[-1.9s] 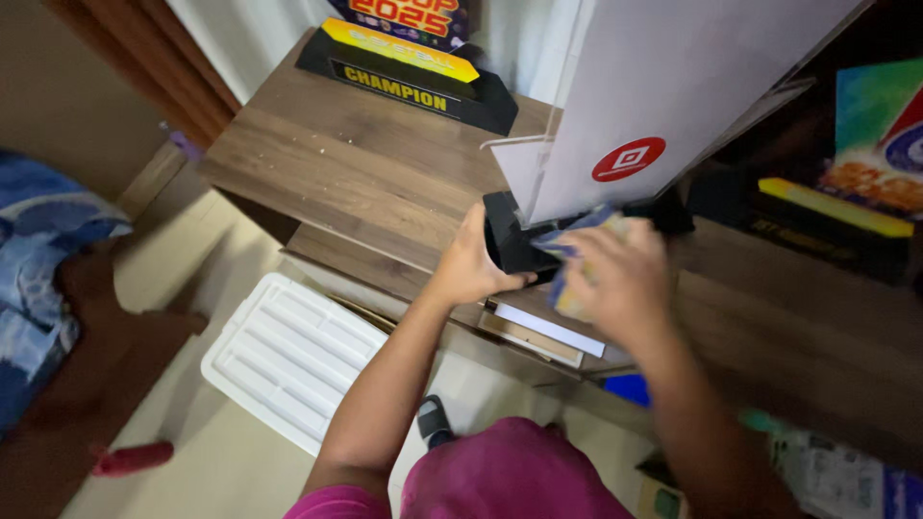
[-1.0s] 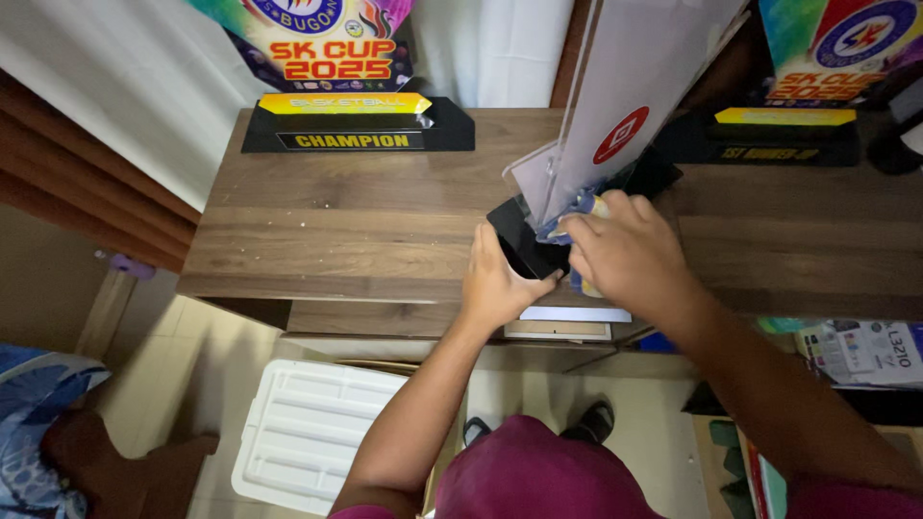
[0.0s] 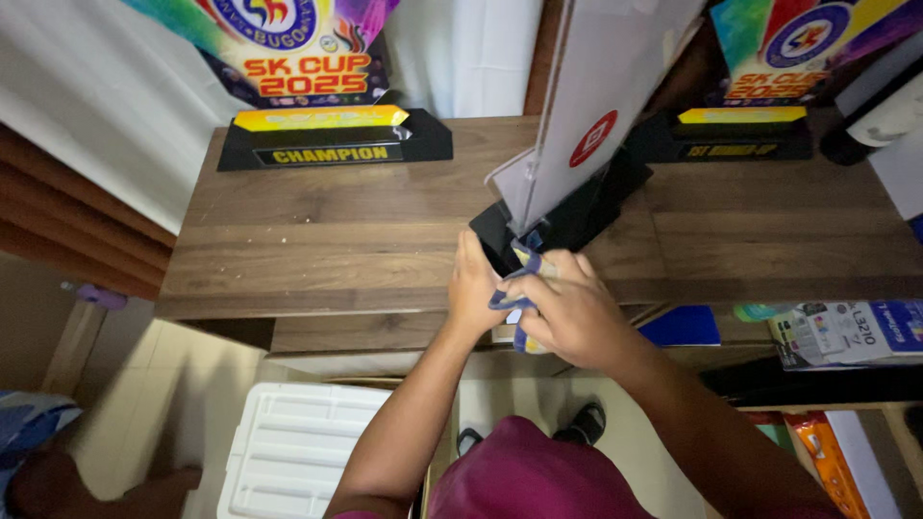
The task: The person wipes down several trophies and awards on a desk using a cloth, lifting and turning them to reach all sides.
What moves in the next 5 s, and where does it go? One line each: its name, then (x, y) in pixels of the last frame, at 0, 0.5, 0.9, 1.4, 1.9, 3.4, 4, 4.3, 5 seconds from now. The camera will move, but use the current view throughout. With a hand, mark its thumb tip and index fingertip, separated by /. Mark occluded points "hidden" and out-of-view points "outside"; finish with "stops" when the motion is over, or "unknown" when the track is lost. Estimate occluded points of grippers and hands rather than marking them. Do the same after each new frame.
yellow cloth with blue trim: (525, 285) (649, 203) (555, 258) (632, 244) (637, 275) (630, 191) (674, 257) (738, 249) (760, 245)
black Mobile Legends Grand Champion trophy: (598, 94) (588, 103) (585, 108) (586, 109) (580, 112) (586, 104) (592, 94) (561, 102) (668, 68)
left hand: (528, 281)/(471, 226) (538, 277)/(483, 231) (532, 274)/(482, 225) (531, 281)/(486, 221) (533, 281)/(488, 219) (538, 280)/(495, 231) (542, 278)/(491, 237) (561, 260)/(494, 241) (674, 308)/(626, 255)
right hand: (523, 317)/(510, 292) (652, 192)/(643, 165) (556, 290)/(538, 271) (617, 245)/(615, 229) (569, 299)/(553, 298) (625, 155)/(621, 129) (665, 230)/(650, 195) (695, 233)/(701, 202) (638, 277)/(690, 200)

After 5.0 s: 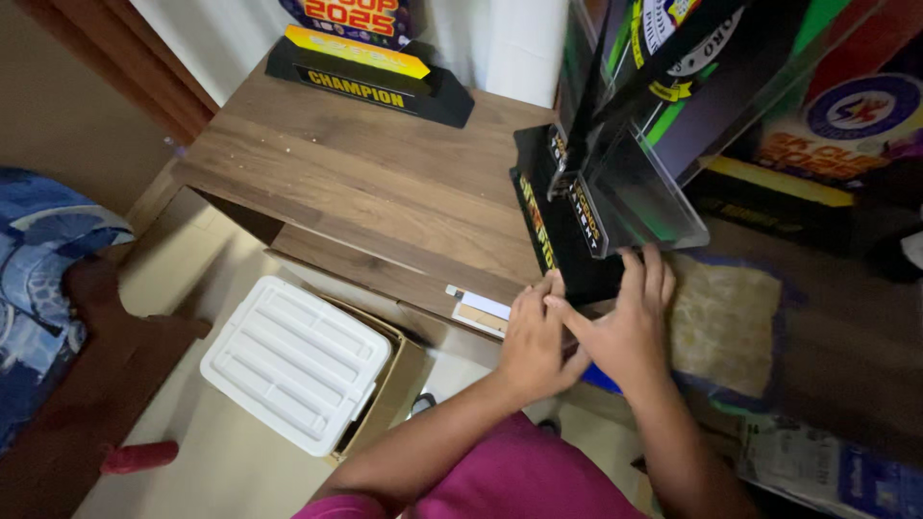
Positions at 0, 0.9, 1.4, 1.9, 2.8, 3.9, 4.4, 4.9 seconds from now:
yellow cloth with blue trim: (724, 326) (724, 326) (724, 326) (724, 326) (609, 308) (398, 229) (417, 235) (505, 251)
black Mobile Legends Grand Champion trophy: (649, 101) (600, 85) (596, 44) (590, 61) (598, 60) stops
colorful SK Cup 2025 Champion trophy: (353, 22) (353, 22) (353, 22) (353, 22) (353, 22) outside (319, 12) (319, 78)
left hand: (589, 347)/(555, 277) (503, 118)/(511, 119) (491, 98)/(488, 95) (496, 98)/(497, 94) (509, 265)/(503, 219) (294, 41)/(290, 33) (269, 103)/(269, 100) (295, 175)/(290, 173)
right hand: (554, 302)/(628, 245) (594, 247)/(624, 199) (628, 164)/(638, 132) (628, 195)/(647, 150) (573, 283)/(594, 249) (362, 233)/(373, 208) (380, 238)/(390, 215) (479, 244)/(492, 221)

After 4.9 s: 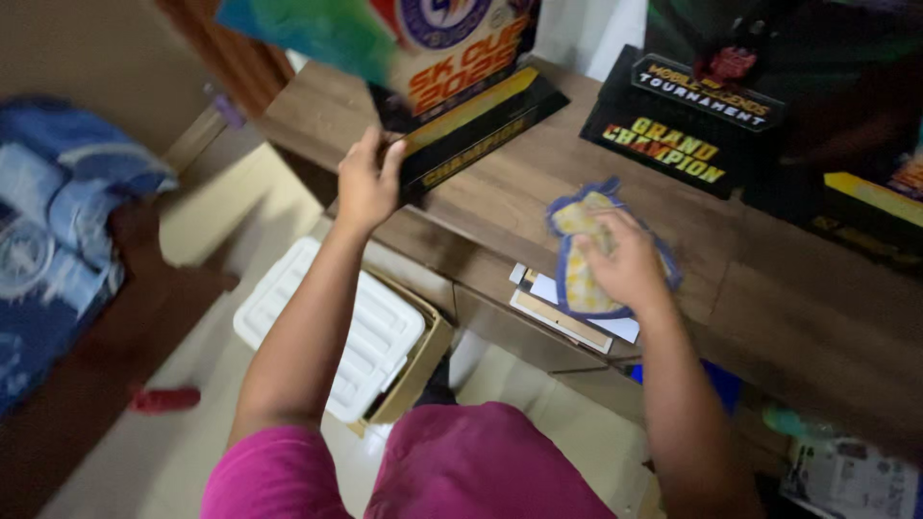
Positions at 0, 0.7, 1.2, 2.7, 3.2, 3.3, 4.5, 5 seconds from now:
yellow cloth with blue trim: (603, 252) (533, 159) (441, 190) (554, 122) (520, 115) (557, 81) (466, 125) (415, 222)
colorful SK Cup 2025 Champion trophy: (447, 43) (427, 18) outside (445, 8) outside outside outside outside
left hand: (399, 143)/(392, 140) (414, 207)/(377, 169) (401, 208)/(370, 167) (422, 222)/(384, 182) (413, 223)/(380, 163) (413, 225)/(382, 168) (397, 218)/(368, 165) (383, 239)/(363, 165)
right hand: (577, 241)/(592, 219) (538, 151)/(548, 129) (443, 186)/(442, 159) (519, 126)/(516, 115) (540, 126)/(555, 104) (550, 113)/(572, 86) (448, 169)/(437, 155) (446, 228)/(436, 192)

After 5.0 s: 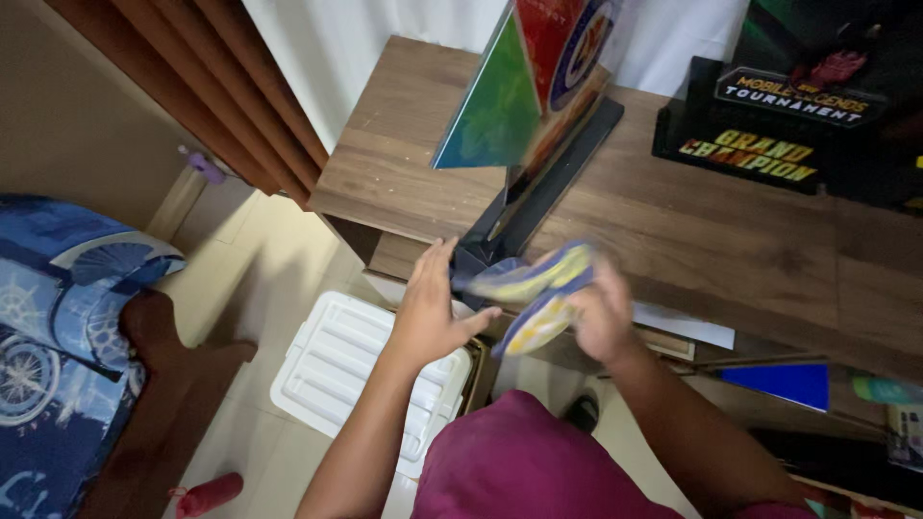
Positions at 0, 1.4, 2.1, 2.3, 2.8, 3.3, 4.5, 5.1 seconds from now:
yellow cloth with blue trim: (541, 296) (577, 20) (541, 15) outside outside (550, 118) (560, 169) outside
colorful SK Cup 2025 Champion trophy: (562, 79) (501, 20) (521, 51) (509, 59) (508, 82) outside (551, 28) (589, 25)
left hand: (494, 314)/(454, 240) (480, 133)/(489, 112) (440, 167)/(483, 183) (457, 179)/(479, 169) (454, 162)/(477, 186) (545, 198)/(513, 142) (513, 181)/(503, 170) (513, 194)/(490, 157)
right hand: (574, 294)/(553, 258) (529, 70)/outside (486, 76)/outside outside outside (493, 181)/(454, 127) (532, 191)/(574, 124) outside

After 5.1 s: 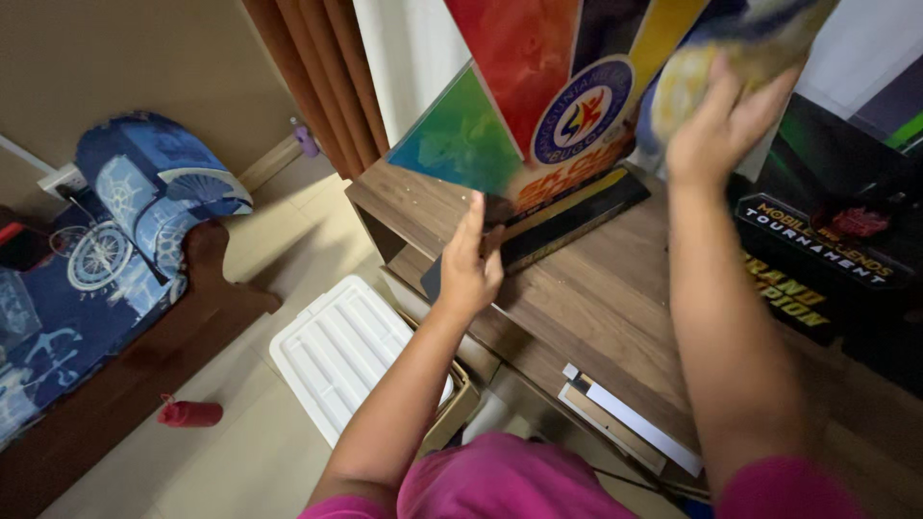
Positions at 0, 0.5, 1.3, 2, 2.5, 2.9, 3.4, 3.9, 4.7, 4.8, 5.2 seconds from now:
yellow cloth with blue trim: (721, 65) (699, 29) (692, 10) (711, 34) (613, 174) (589, 219) (598, 172) (484, 232) (510, 274) (529, 281) (681, 322)
colorful SK Cup 2025 Champion trophy: (580, 112) (569, 103) (567, 101) (569, 105) (570, 104) (571, 97) (581, 84) (541, 107) (564, 131) (551, 125) (615, 154)
left hand: (497, 233)/(478, 192) (491, 254)/(529, 217) (486, 245)/(514, 199) (487, 245)/(515, 199) (485, 247)/(514, 201) (517, 251)/(510, 198) (430, 225)/(419, 167) (380, 188)/(389, 136) (476, 290)/(451, 236) (476, 297)/(449, 245) (557, 364)/(520, 295)
right hand: (725, 68)/(797, 26) (697, 12)/outside (658, 50)/outside outside (609, 188)/(621, 143) (549, 251)/(541, 230) (628, 195)/(627, 160) (512, 249)/(486, 217) (502, 312)/(481, 294) (533, 316)/(514, 294) (686, 322)/(686, 302)

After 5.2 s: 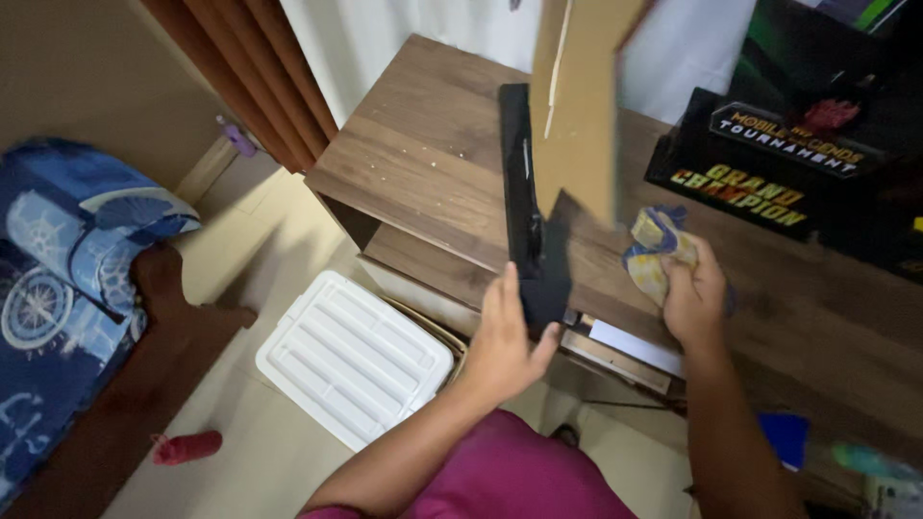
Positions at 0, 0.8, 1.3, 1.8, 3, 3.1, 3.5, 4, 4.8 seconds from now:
yellow cloth with blue trim: (663, 257) (686, 280) (683, 273) (683, 286) (530, 211) (473, 202) (417, 194) (635, 206) (452, 232)
colorful SK Cup 2025 Champion trophy: (574, 94) (609, 83) (613, 51) (623, 51) (541, 61) (543, 64) (531, 67) (499, 59) (529, 62)
left hand: (552, 326)/(502, 263) (598, 291)/(581, 240) (474, 127)/(432, 77) (452, 165)/(465, 107) (403, 210)/(381, 152) (397, 209)/(382, 154) (389, 201)/(379, 154) (399, 215)/(376, 158) (387, 187)/(372, 144)
right hand: (669, 256)/(665, 236) (610, 292)/(655, 250) (618, 289)/(655, 261) (635, 298)/(658, 276) (486, 232)/(494, 193) (436, 227)/(442, 192) (400, 237)/(388, 184) (614, 234)/(620, 200) (396, 231)/(405, 208)

